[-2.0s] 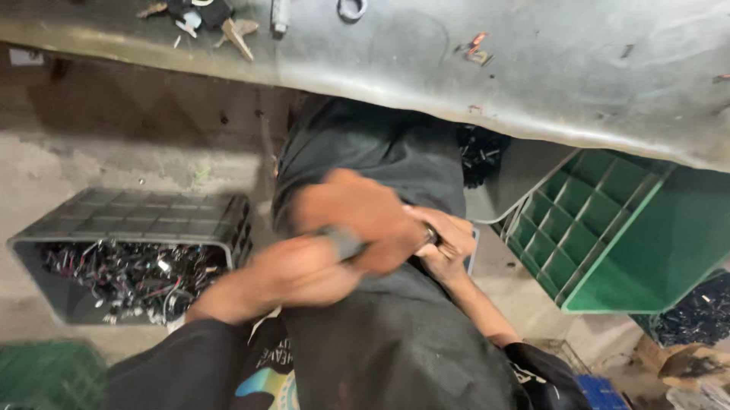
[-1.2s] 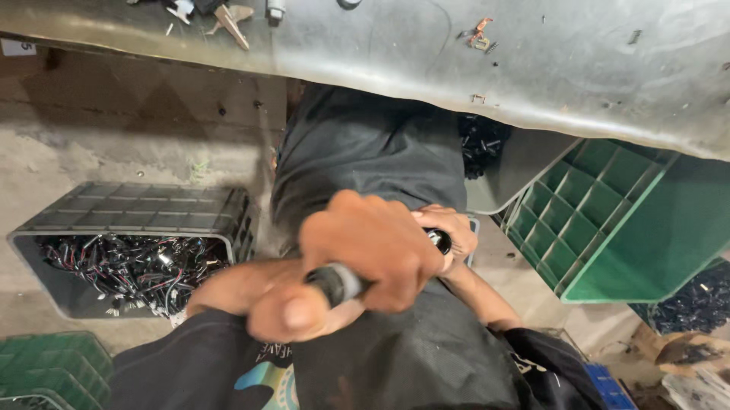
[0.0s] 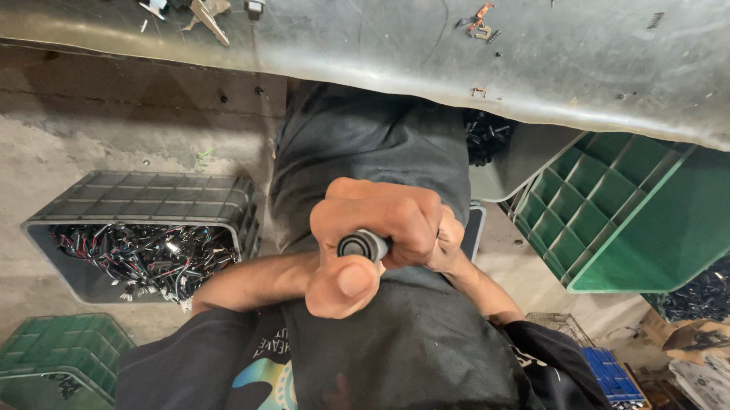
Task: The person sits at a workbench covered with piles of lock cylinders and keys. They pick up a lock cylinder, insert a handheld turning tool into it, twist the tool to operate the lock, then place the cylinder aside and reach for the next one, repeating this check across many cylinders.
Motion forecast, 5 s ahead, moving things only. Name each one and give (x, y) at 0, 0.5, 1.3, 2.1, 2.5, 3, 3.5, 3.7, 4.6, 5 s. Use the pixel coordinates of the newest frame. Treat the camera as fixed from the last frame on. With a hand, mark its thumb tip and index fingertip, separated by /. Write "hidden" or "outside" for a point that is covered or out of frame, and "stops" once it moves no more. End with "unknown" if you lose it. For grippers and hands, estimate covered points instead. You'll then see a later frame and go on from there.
green and grey screwdriver tool: (363, 246) (360, 270) (390, 249) (409, 210) (408, 257) (416, 269) (469, 233) (459, 215) (424, 236) (311, 307)
left hand: (360, 282)/(403, 268) (350, 295)/(400, 273) (401, 285)/(424, 271) (443, 216)/(431, 246) (421, 279)/(431, 279) (441, 294)/(435, 289) (497, 261)/(473, 275) (501, 224)/(458, 254) (446, 257)/(425, 274) (440, 265)/(405, 256)
right hand: (467, 241)/(436, 259) (495, 232)/(458, 257) (492, 235)/(433, 272) (491, 235)/(469, 256) (478, 235)/(431, 270) (503, 243)/(434, 274) (547, 239)/(474, 273) (559, 248)/(486, 274) (441, 271)/(415, 253) (433, 241)/(424, 227)

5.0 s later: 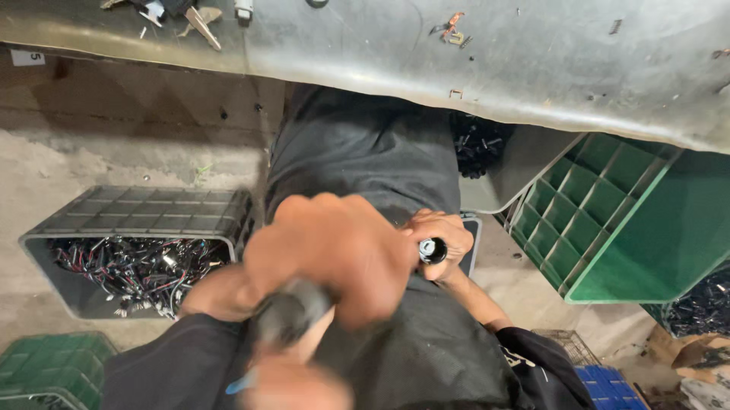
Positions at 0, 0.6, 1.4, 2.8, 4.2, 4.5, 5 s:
green and grey screwdriver tool: (297, 307) (401, 249) (412, 279) (354, 160) (400, 205) (431, 183) (438, 179)
black lock housing: (431, 249) (435, 234) (445, 253) (387, 150) (417, 189) (480, 184) hidden
silver lock cylinder with key: (427, 247) (430, 233) hidden (410, 181) (431, 200) (480, 201) (469, 274)
left hand: (422, 266)/(389, 258) (422, 259)/(447, 210) (438, 266)/(454, 223) (405, 165)/(395, 134) (450, 205)/(447, 172) (448, 203)/(462, 154) (453, 183)/(474, 160)
right hand: (421, 248)/(414, 234) (415, 244)/(441, 192) (415, 259)/(412, 229) (413, 193)/(420, 180) (443, 188)/(436, 181) (490, 186)/(479, 175) (464, 238)/(479, 242)

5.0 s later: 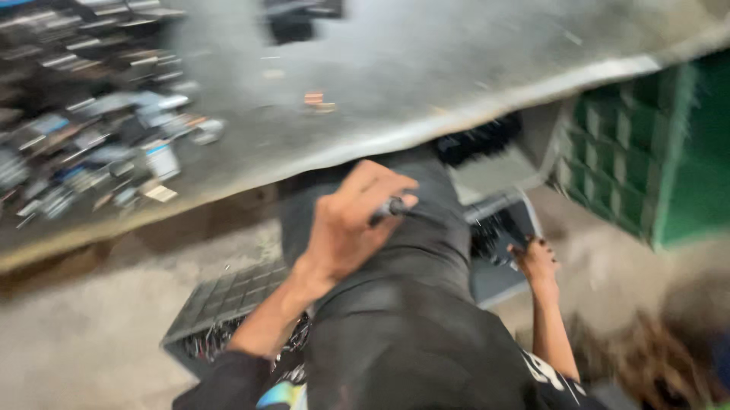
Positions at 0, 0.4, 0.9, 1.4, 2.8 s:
green and grey screwdriver tool: (388, 210) (311, 214) (290, 225) (346, 210) (258, 294)
black lock housing with keys: (292, 23) (292, 23) (409, 203) (405, 166) (384, 221)
left hand: (406, 205)/(408, 183) (344, 185)/(335, 175) (335, 197)/(330, 189) (390, 198)/(376, 180) (205, 336)/(321, 278)
right hand: (495, 224)/(514, 222) (342, 85)/(344, 41) (395, 236)/(407, 177) (414, 184)/(388, 166) (373, 231)/(371, 208)

